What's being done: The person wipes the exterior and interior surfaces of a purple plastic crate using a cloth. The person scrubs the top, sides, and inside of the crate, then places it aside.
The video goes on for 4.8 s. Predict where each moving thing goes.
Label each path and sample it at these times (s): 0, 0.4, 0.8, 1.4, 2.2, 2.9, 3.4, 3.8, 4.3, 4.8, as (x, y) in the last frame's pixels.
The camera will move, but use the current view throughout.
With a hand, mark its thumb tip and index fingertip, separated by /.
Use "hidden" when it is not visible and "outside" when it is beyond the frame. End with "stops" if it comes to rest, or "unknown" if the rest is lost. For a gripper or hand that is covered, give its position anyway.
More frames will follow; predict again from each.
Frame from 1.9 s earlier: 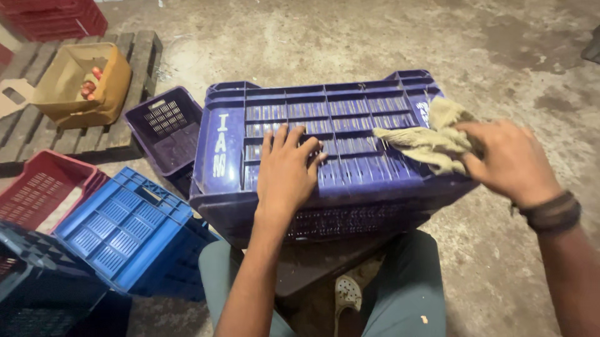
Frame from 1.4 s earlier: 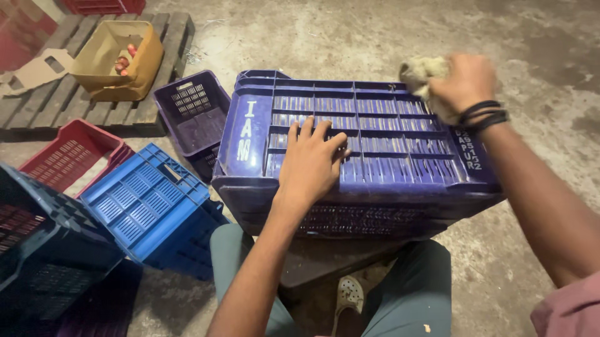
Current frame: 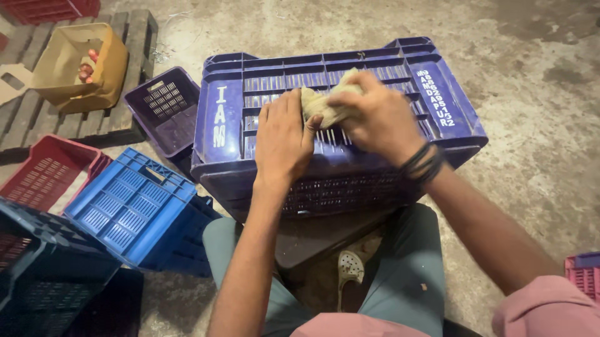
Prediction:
large purple plastic crate with white lettering: (333, 129) (328, 131) (336, 125) (335, 124) (325, 125) (319, 121) (318, 115) (343, 132) (327, 115) (321, 114)
pale yellow cloth: (328, 103) (410, 68) (331, 123) (355, 52) (326, 74) (285, 108) (261, 59) (273, 113) (247, 75) (245, 111)
left hand: (322, 112)/(297, 89) (278, 93)/(263, 68) (249, 105)/(240, 99) (254, 104)/(239, 98) (242, 124)/(227, 111) (238, 123)/(227, 110) (225, 102)/(215, 103) (212, 97)/(219, 101) (209, 97)/(199, 100) (185, 105)/(165, 106)
right hand: (344, 123)/(334, 105) (434, 70)/(432, 57) (350, 146)/(332, 138) (364, 90)/(374, 66) (355, 88)/(342, 66) (311, 105)/(302, 97) (278, 78)/(274, 67) (266, 138)/(256, 132) (268, 66)/(254, 57) (254, 140)/(251, 126)

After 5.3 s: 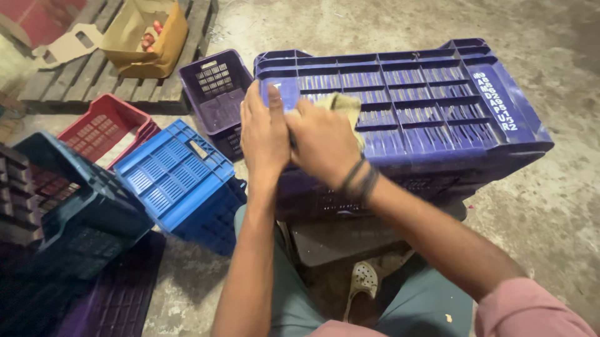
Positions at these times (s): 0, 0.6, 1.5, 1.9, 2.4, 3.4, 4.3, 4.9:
large purple plastic crate with white lettering: (389, 126) (395, 127) (387, 129) (380, 130) (371, 135) (393, 131) (399, 130) (394, 128)
pale yellow cloth: (337, 112) (266, 81) (289, 81) (298, 132) (432, 112) (398, 84) (410, 68) (378, 71)
left hand: (271, 90)/(256, 84) (216, 109)/(229, 82) (239, 97)/(223, 94) (228, 96)/(224, 94) (263, 96)/(247, 95) (325, 105)/(300, 84) (318, 101)/(307, 92) (322, 104)/(298, 85)
right hand: (288, 136)/(290, 126) (275, 92)/(282, 90) (275, 81)/(279, 77) (292, 157)/(284, 151) (447, 123)/(455, 103) (408, 96)/(409, 75) (425, 66)/(432, 54) (398, 70)/(397, 56)

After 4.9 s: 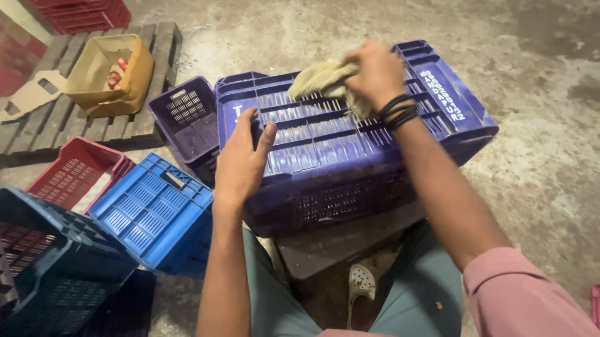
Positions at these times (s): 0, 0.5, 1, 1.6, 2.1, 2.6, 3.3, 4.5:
pale yellow cloth: (330, 84) (303, 91) (333, 150) (307, 118) (412, 91) (274, 89) (345, 64) (347, 87)
left hand: (272, 125)/(251, 109) (272, 128)/(251, 111) (246, 118)/(247, 118) (259, 118)/(244, 114) (281, 132)/(261, 115) (260, 122)/(222, 99) (252, 125)/(227, 105) (211, 119)/(212, 109)
right hand: (348, 81)/(345, 68) (310, 101)/(301, 93) (365, 165)/(350, 152) (313, 144)/(299, 128) (429, 80)/(428, 65) (239, 103)/(238, 99) (357, 67)/(354, 53) (368, 81)/(353, 70)

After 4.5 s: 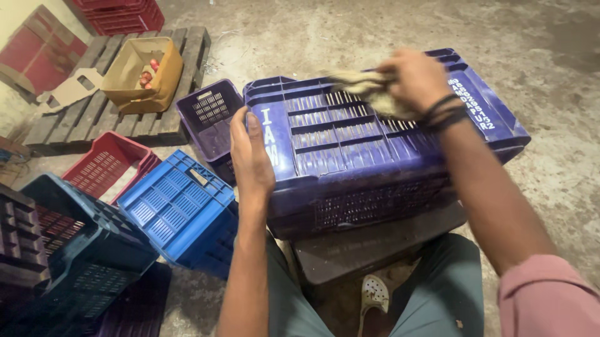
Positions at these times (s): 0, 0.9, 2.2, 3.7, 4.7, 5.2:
pale yellow cloth: (375, 92) (305, 114) (408, 101) (299, 137) (432, 65) (263, 91)
left hand: (248, 117)/(246, 107) (266, 118)/(255, 111) (276, 119)/(263, 117) (236, 126)/(239, 102) (247, 118)/(247, 105) (261, 118)/(254, 106)
right hand: (397, 88)/(382, 75) (305, 140)/(288, 136) (438, 95)/(428, 83) (282, 169)/(265, 161) (452, 63)/(447, 51) (275, 96)/(266, 96)

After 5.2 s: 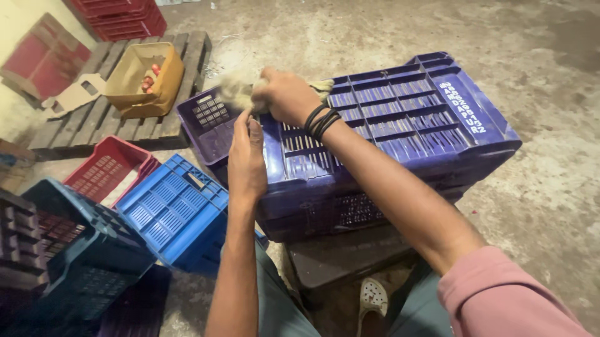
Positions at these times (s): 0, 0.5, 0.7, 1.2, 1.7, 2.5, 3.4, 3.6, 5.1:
large purple plastic crate with white lettering: (377, 145) (370, 143) (379, 155) (375, 158) (370, 143) (368, 142) (365, 145) (361, 146) (364, 160)
pale yellow cloth: (258, 94) (445, 53) (470, 89) (414, 88) (321, 108) (352, 143) (377, 242) (505, 208) (552, 83)
left hand: (252, 121)/(247, 109) (249, 117)/(250, 111) (283, 126)/(250, 113) (286, 141)/(247, 124) (279, 144)/(265, 122) (279, 148)/(276, 127) (228, 161)/(224, 142) (217, 189)/(228, 179) (222, 130)/(252, 143)
right hand: (270, 98)/(262, 98) (470, 57)/(461, 47) (493, 106)/(487, 96) (436, 75)/(426, 66) (300, 146)/(285, 140) (357, 165)/(340, 155) (406, 243)/(400, 221) (530, 208)/(526, 196) (558, 84)/(558, 77)

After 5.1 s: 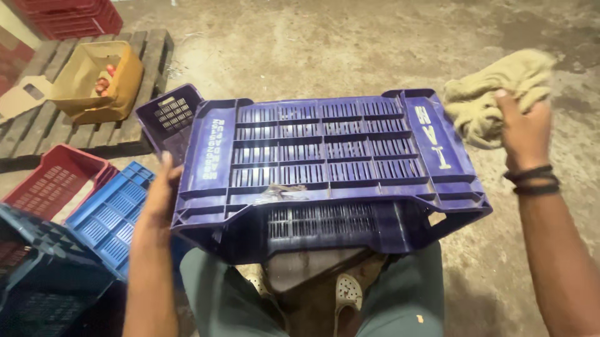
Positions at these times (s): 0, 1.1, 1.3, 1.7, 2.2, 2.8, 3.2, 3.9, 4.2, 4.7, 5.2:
pale yellow cloth: (495, 95) (435, 140) (419, 116) (408, 95) (405, 77) (402, 146) (362, 97) (370, 139) (355, 99) (361, 123) (351, 104)
left hand: (169, 152)/(206, 162) (300, 210)/(293, 155) (299, 210)/(294, 152) (295, 200)/(290, 151) (305, 208)/(289, 148) (326, 197)/(282, 153) (324, 195)/(284, 152) stops
right hand: (500, 96)/(500, 89) (455, 177)/(459, 153) (440, 131)/(453, 122) (422, 117)/(442, 108) (425, 89)/(429, 79) (436, 175)/(440, 158) (379, 88)/(377, 79) (388, 172)/(387, 155) (369, 76)/(369, 68) (358, 144)/(360, 134) (347, 92)/(347, 81)

